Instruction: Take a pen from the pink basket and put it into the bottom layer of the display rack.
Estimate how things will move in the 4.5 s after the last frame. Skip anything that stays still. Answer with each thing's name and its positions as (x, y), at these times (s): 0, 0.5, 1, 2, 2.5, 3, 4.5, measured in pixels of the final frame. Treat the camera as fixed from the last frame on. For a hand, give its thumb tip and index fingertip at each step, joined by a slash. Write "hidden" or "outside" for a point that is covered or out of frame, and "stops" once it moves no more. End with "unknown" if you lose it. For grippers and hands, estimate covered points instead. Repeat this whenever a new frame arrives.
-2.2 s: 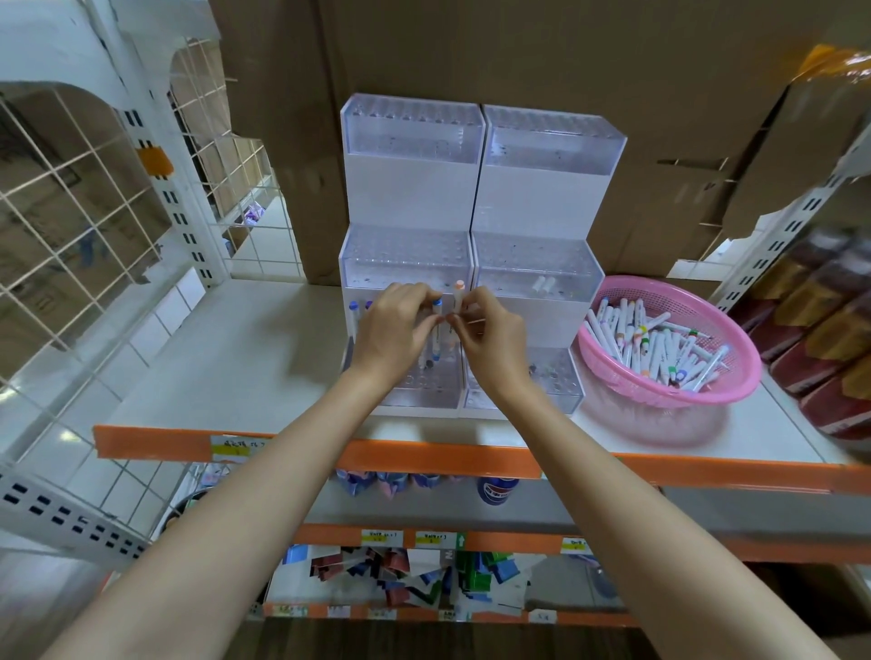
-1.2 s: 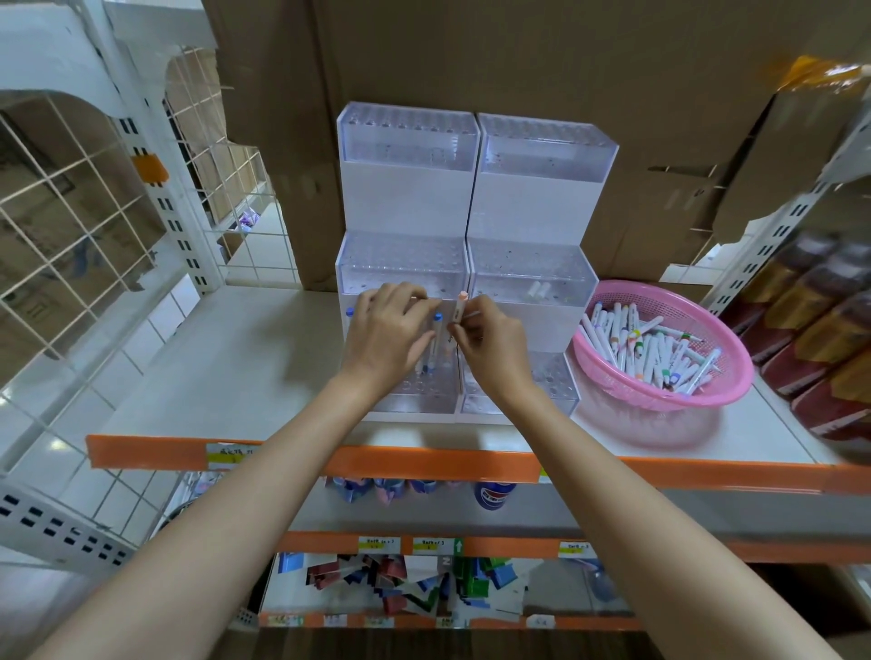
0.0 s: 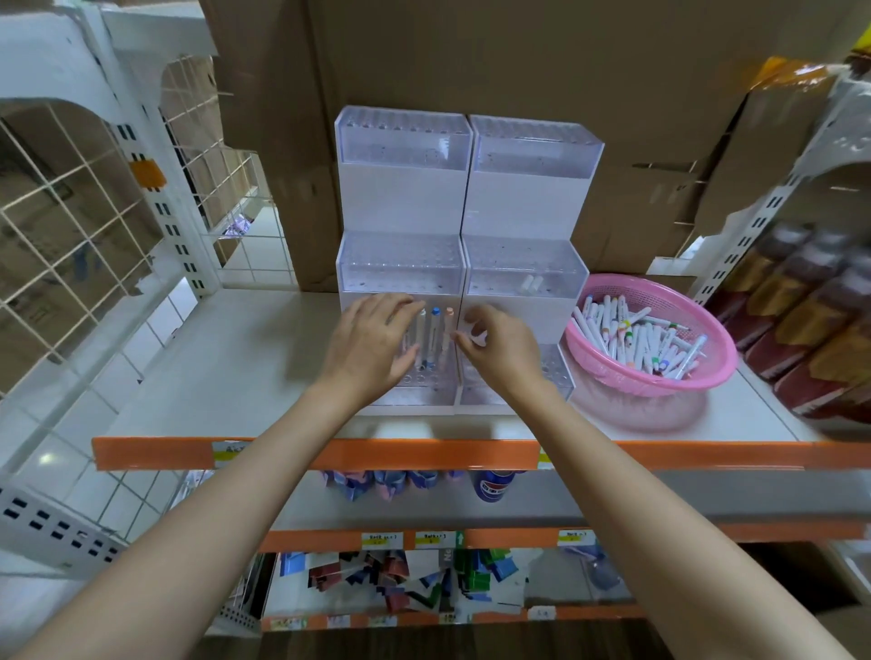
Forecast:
white pen with yellow cap: hidden hidden hidden (639, 313) (633, 316) (648, 291) (341, 312)
white pen with gray cap: hidden hidden hidden hidden (651, 316) (656, 287) (373, 307)
left hand: (411, 347)/(414, 303) (530, 375)/(530, 333) (653, 359)/(653, 320) (620, 328)/(617, 327) (623, 338)/(623, 339) (646, 306)/(659, 252) (345, 316)/(341, 266)
right hand: (457, 331)/(468, 318) (564, 358)/(579, 314) (671, 341)/(675, 307) (636, 334)/(650, 338) (639, 338)/(653, 341) (651, 289)/(647, 263) (377, 307)/(382, 294)

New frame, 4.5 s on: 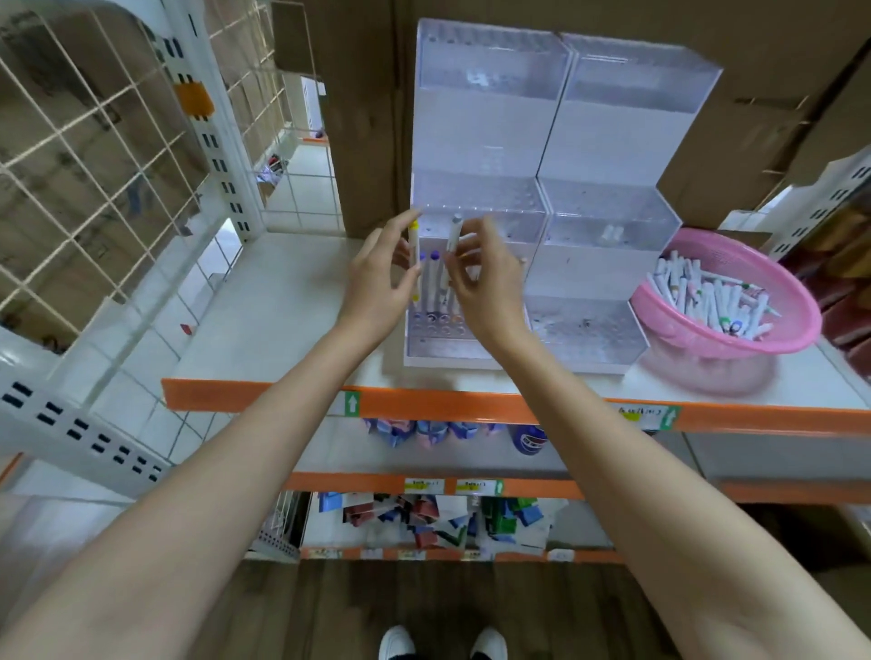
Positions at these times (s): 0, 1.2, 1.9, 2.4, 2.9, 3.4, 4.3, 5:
white pen with yellow cap: (414, 259) (419, 290) stops
white pen with gray cap: (450, 253) (436, 275) (436, 284) (432, 297) stops
left hand: (416, 262)/(416, 207) (419, 286)/(422, 255) (415, 285)/(416, 258) (412, 306)/(413, 251) (413, 302)/(411, 249) (542, 303)/(543, 256) (706, 298)/(692, 292) (702, 296)/(699, 300)
right hand: (451, 254)/(459, 240) (437, 268)/(446, 255) (439, 278)/(446, 267) (437, 293)/(442, 277) (441, 289)/(446, 283) (575, 301)/(581, 277) (755, 299)/(739, 287) (722, 293)/(715, 283)

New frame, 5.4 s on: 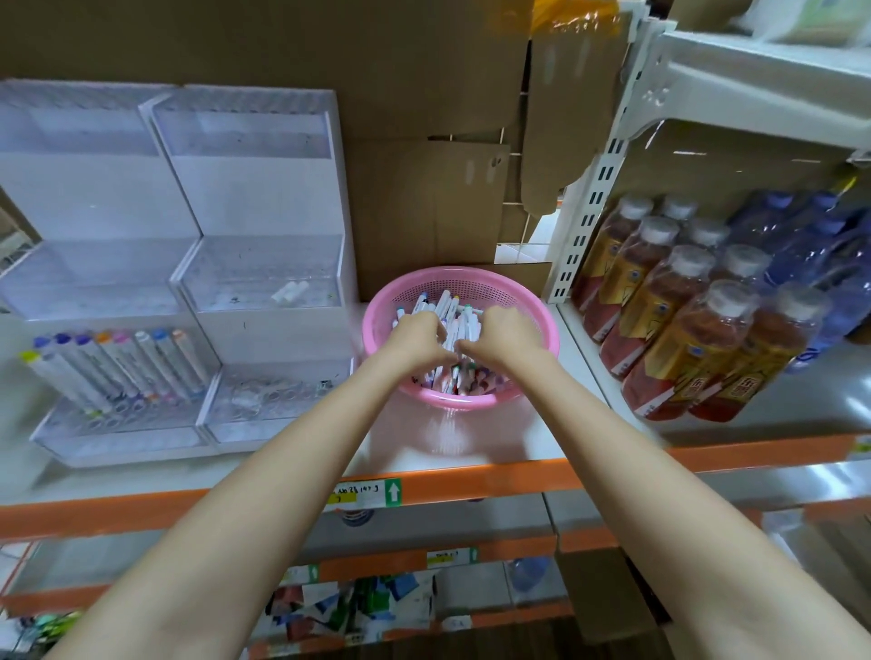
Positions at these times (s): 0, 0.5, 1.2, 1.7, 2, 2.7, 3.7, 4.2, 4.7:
white pen with light pink cap: hidden (451, 316) (395, 291) (183, 326) (86, 331) (61, 349) (75, 371) (96, 382) (98, 384)
white pen with red cap: hidden (465, 320) (416, 293) (243, 316) (147, 326) (107, 338) (111, 356) stops
left hand: (455, 360)/(444, 351) (448, 354)/(446, 352) (397, 299)/(398, 219) (188, 333)/(160, 270) (87, 336)/(50, 286) (54, 342)/(30, 302) (66, 348)/(44, 333) (89, 371)/(67, 358) (78, 365)/(66, 348)
right hand: (468, 341)/(487, 343) (441, 338)/(465, 347) (406, 296)/(412, 243) (229, 316)/(224, 267) (127, 325)/(120, 274) (76, 327)/(80, 296) (78, 338)/(91, 316) stops

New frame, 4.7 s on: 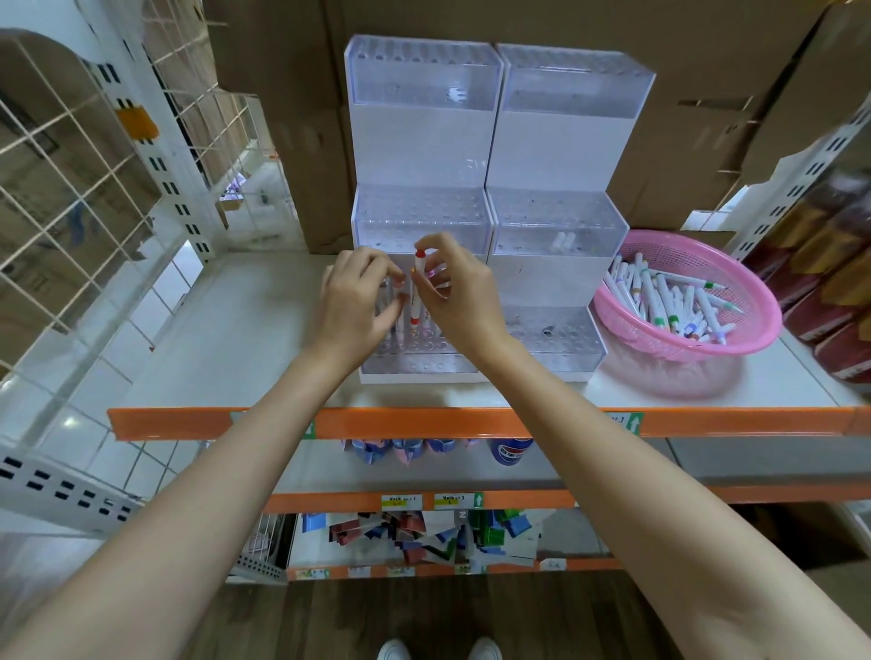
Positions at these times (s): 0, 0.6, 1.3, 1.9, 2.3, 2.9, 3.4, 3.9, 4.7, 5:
white pen with red cap: (416, 290) (413, 293) (413, 310) stops
white pen with green cap: hidden hidden hidden hidden hidden hidden (658, 265) (691, 250) (492, 263) (439, 251)
white pen with dark green cap: hidden hidden hidden hidden hidden hidden (662, 287) (681, 260) (526, 264) (469, 258)
left hand: (396, 294)/(391, 278) (388, 300)/(388, 274) (387, 313)/(382, 274) (522, 318)/(512, 288) (670, 317)/(656, 294) (667, 290)/(637, 299) (667, 293)/(661, 293) (691, 268)/(696, 213) (495, 270)/(489, 213) (443, 255)/(431, 204)
right hand: (416, 271)/(420, 254) (413, 281)/(413, 263) (411, 293)/(415, 278) (540, 324)/(548, 274) (691, 301)/(680, 277) (668, 292)/(681, 307) (667, 295)/(662, 301) (686, 265)/(680, 220) (526, 275)/(528, 217) (468, 266)/(471, 210)

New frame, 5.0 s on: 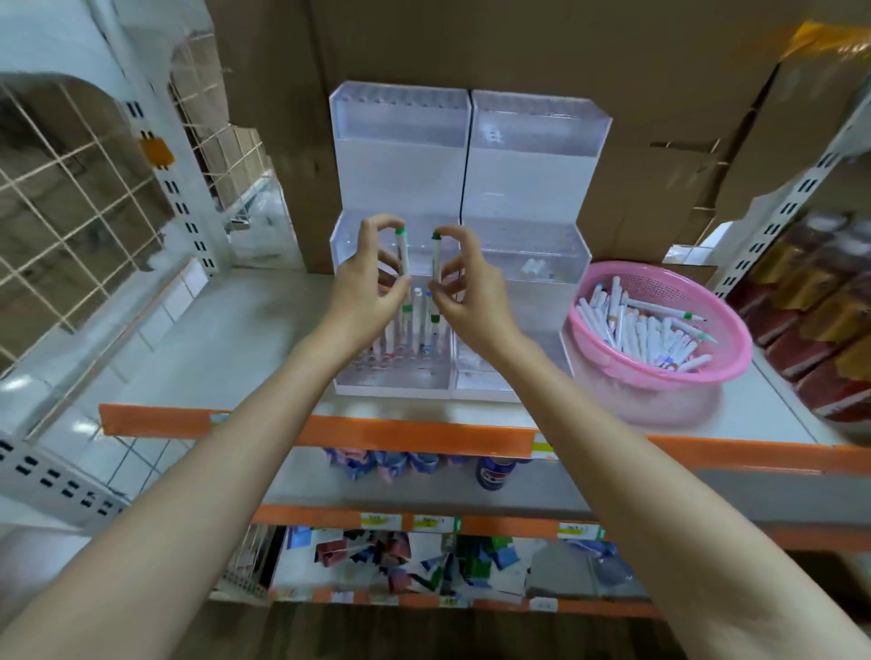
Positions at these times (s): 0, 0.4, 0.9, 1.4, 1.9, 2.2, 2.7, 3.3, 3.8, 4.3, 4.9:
white pen with green cap: (404, 269) (398, 274) (401, 297) (400, 307) (398, 322) (399, 326) stops
white pen with dark green cap: (435, 278) (421, 277) (420, 289) (417, 292) (418, 294) (419, 296) (415, 304) (413, 322) stops
left hand: (409, 273)/(398, 227) (405, 278)/(395, 232) (403, 297)/(405, 255) (404, 292)/(395, 272) (400, 309)/(394, 296) (397, 316)/(393, 303) (385, 320)/(385, 290) (376, 327)/(379, 289) (377, 328)/(380, 287) (437, 327)/(439, 288) (622, 335)/(626, 306)
right hand: (435, 285)/(438, 234) (412, 278)/(422, 238) (413, 282)/(422, 252) (409, 278)/(423, 259) (415, 282)/(423, 261) (416, 283)/(427, 260) (410, 289)/(419, 270) (412, 311)/(419, 297) (412, 312)/(422, 300) (463, 345)/(469, 295) (650, 327)/(644, 295)

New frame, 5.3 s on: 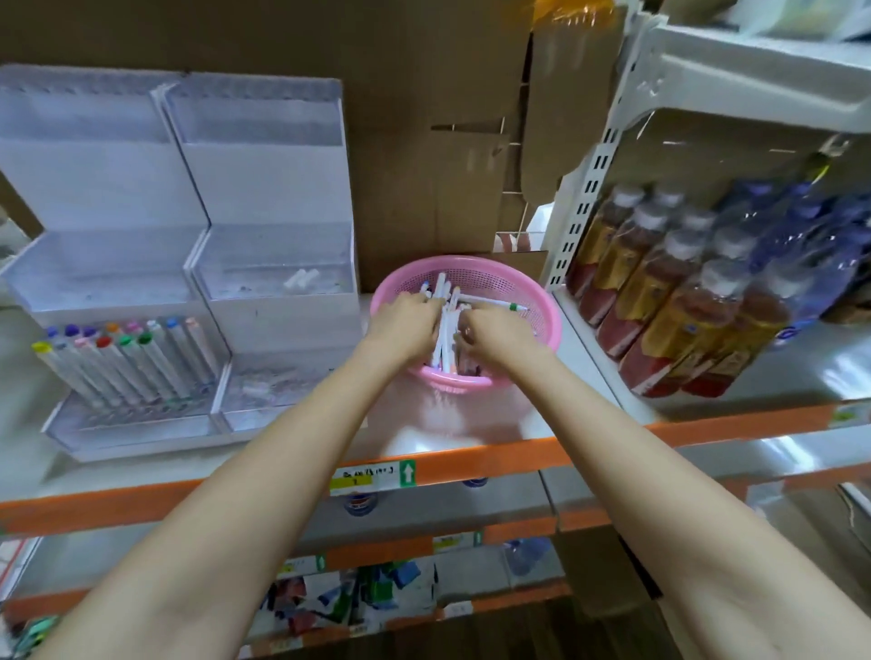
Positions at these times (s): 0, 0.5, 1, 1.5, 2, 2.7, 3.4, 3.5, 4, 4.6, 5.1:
white pen with light gray cap: hidden (444, 312) (436, 292) (389, 279) (160, 288) (129, 314) (157, 343) (158, 346) (166, 362) stops
white pen with light orange cap: hidden (458, 333) (455, 319) (417, 285) (258, 299) (169, 306) (173, 326) (176, 324) (179, 323) (181, 332) (177, 340)
left hand: (430, 322)/(436, 306) (438, 319)/(433, 318) (445, 315)/(434, 274) (392, 315)/(397, 231) (180, 289)/(149, 226) (142, 304)/(127, 261) (159, 324)/(151, 302) (156, 319)/(151, 300) (166, 341)/(156, 331) (156, 350)/(154, 331) (137, 376)/(136, 325)
right hand: (462, 330)/(469, 331) (444, 337)/(466, 342) (446, 315)/(452, 325) (409, 282)/(410, 285) (249, 294)/(249, 256) (164, 297)/(158, 252) (162, 308)/(165, 272) (164, 309)/(166, 271) (173, 309)/(168, 268) (178, 313)/(171, 279) (173, 327)/(175, 298)

